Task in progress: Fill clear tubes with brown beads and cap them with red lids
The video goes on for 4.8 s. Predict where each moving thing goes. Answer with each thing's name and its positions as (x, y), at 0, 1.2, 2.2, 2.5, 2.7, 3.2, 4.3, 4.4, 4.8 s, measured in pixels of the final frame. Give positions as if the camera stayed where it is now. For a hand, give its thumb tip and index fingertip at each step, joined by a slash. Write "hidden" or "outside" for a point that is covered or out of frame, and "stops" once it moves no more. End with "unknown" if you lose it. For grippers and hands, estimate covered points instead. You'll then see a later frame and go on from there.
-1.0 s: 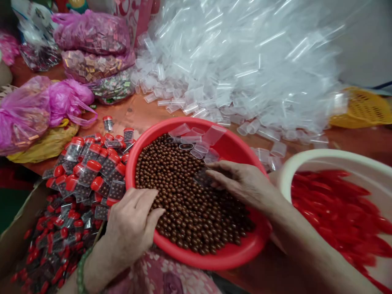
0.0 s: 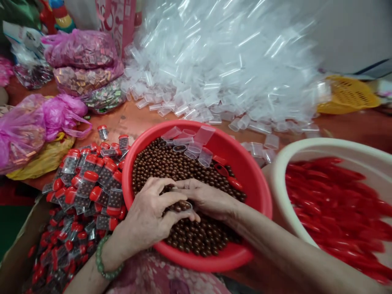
clear plastic tube: (180, 208) (181, 197) (170, 205) (166, 199) (165, 198) (161, 195) (170, 195) (169, 196) (167, 197)
red plastic lid: hidden hidden (223, 175) (203, 184) (200, 183) (206, 203) (197, 195) (204, 193) (201, 191)
left hand: (188, 211)/(191, 203) (180, 202)/(183, 199) (186, 209)/(183, 203) (187, 206)/(180, 201) (187, 209)/(180, 201) (188, 207)/(178, 197) (183, 206)/(189, 187) (187, 208)/(191, 192) (200, 210)/(183, 199)
right hand: (168, 192)/(174, 202) (185, 199)/(185, 207) (216, 176)/(215, 164) (202, 180)/(199, 172) (196, 181)/(196, 173) (207, 200)/(201, 189) (183, 198)/(180, 195) (186, 196)/(184, 192) (203, 180)/(199, 188)

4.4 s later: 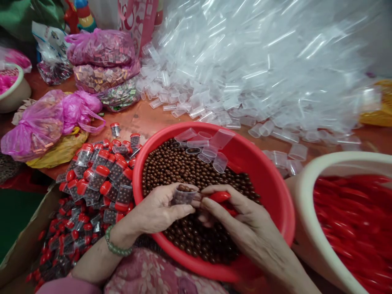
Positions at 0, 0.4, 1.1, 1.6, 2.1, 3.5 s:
clear plastic tube: (184, 196) (181, 195) (179, 200) (179, 204) (188, 206) (187, 210)
red plastic lid: (219, 198) (217, 195) (202, 208) (228, 193) (200, 187) (192, 199)
left hand: (199, 210)/(205, 194) (215, 213)/(196, 201) (218, 215)/(198, 203) (159, 167)/(208, 198) (192, 215)/(210, 217) (209, 224)/(199, 231)
right hand: (200, 198)/(197, 194) (221, 183)/(215, 191) (203, 204)/(196, 204) (226, 196)/(223, 186) (201, 191)/(197, 180) (194, 204)/(194, 201)

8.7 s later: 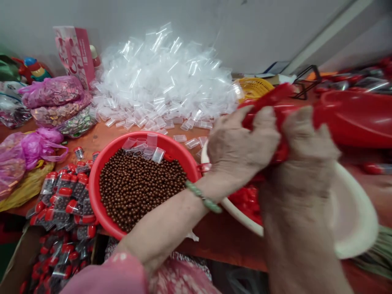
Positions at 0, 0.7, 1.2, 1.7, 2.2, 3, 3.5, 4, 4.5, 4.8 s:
handful of red lids: (269, 123) (161, 162) (165, 167) (142, 162) stops
clear plastic tube: hidden hidden hidden hidden hidden (124, 191) (124, 190) (124, 189) (116, 189) (113, 189)
left hand: (263, 111)/(251, 110) (150, 147)/(154, 146) (168, 166)/(168, 158) (120, 177)/(126, 171) (115, 164)/(120, 163) (123, 189)/(127, 187) (115, 186)/(125, 181) (125, 196)/(129, 179) (119, 192)/(123, 189) (119, 193)/(122, 187)
right hand: (293, 114)/(274, 119) (147, 142)/(146, 146) (149, 156)/(151, 154) (150, 189)/(151, 189) (144, 178)/(147, 183) (135, 189)/(130, 188) (137, 192)/(126, 194) (121, 204)/(123, 198) (147, 191)/(146, 189) (156, 194)/(158, 194)

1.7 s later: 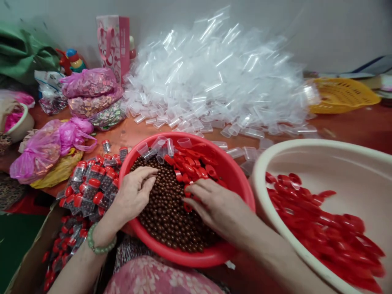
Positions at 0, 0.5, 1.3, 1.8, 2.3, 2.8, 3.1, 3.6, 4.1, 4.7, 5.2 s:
clear plastic tube: hidden hidden (154, 192) (156, 192) (159, 191) (150, 190) (148, 189) (147, 190) (149, 187) (146, 187) (151, 192)
red plastic lid: hidden hidden hidden hidden hidden (191, 207) (191, 202) (188, 203) (168, 194) (169, 205) (168, 201)
left hand: (155, 178)/(162, 171) (145, 161)/(150, 161) (155, 190)/(159, 189) (145, 185)/(155, 181) (161, 200)/(166, 181) (153, 194)/(158, 191) (156, 195)/(158, 189) (154, 196)/(156, 187) (163, 196)/(160, 186) (166, 197)/(159, 189) (172, 207)/(165, 198)
right hand: (186, 196)/(186, 196) (178, 182)/(181, 188) (167, 192)/(160, 190) (167, 195)/(154, 194) (157, 207)/(155, 200) (180, 197)/(178, 194) (188, 202)/(190, 202) (195, 210)/(186, 203) (165, 197)/(163, 195) (165, 213)/(166, 200) (167, 207)/(160, 200)

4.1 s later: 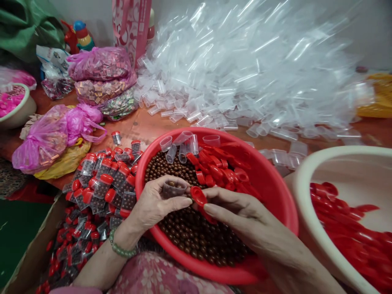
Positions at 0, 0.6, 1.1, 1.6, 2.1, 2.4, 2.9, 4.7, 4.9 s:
clear plastic tube: (175, 189) (171, 190) (177, 196) (179, 195) (180, 196) (179, 192) (176, 195) (174, 212) hidden
red plastic lid: (201, 201) (200, 213) (201, 209) (209, 185) (187, 183) (201, 180) (182, 176) (171, 197) (175, 210)
left hand: (196, 203)/(189, 190) (200, 205)/(186, 193) (210, 218)/(193, 204) (191, 204)/(198, 189) (195, 207)/(201, 197) (181, 192)/(195, 186) (183, 195)/(194, 193) unknown
right hand: (200, 205)/(191, 201) (195, 222)/(191, 204) (201, 217)/(192, 208) (205, 189)/(216, 182) (187, 186)/(189, 182) (201, 180)/(206, 175) (181, 177)/(185, 174) (169, 210)/(164, 191) (172, 221)/(166, 201)

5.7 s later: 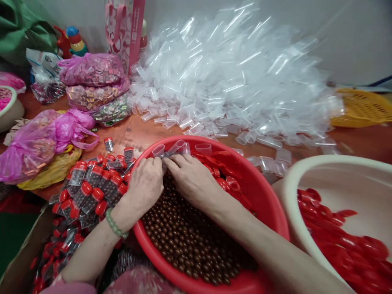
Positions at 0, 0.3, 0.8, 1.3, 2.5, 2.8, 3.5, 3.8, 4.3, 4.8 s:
clear plastic tube: (165, 163) (167, 172) (169, 188) (173, 210) (174, 203) (170, 199) (171, 201) (168, 202) (168, 203) (173, 208)
red plastic lid: hidden hidden hidden hidden hidden (202, 185) (213, 197) (202, 209) (196, 218) (193, 215)
left hand: (159, 170)/(161, 168) (153, 172)/(158, 161) (151, 202)/(157, 176) (168, 216)/(169, 181) (181, 209)/(185, 204) (183, 206)/(186, 201) (184, 206)/(182, 199) (192, 209)/(182, 203) (193, 213)/(186, 205) (200, 225)/(192, 211)
right hand: (172, 169)/(165, 164) (167, 166)/(159, 161) (167, 203)/(161, 208) (172, 231)/(160, 208) (213, 206)/(211, 204) (201, 189)/(206, 190) (220, 201)/(216, 196) (207, 211)/(201, 202) (196, 221)/(197, 213) (197, 221)/(196, 208)

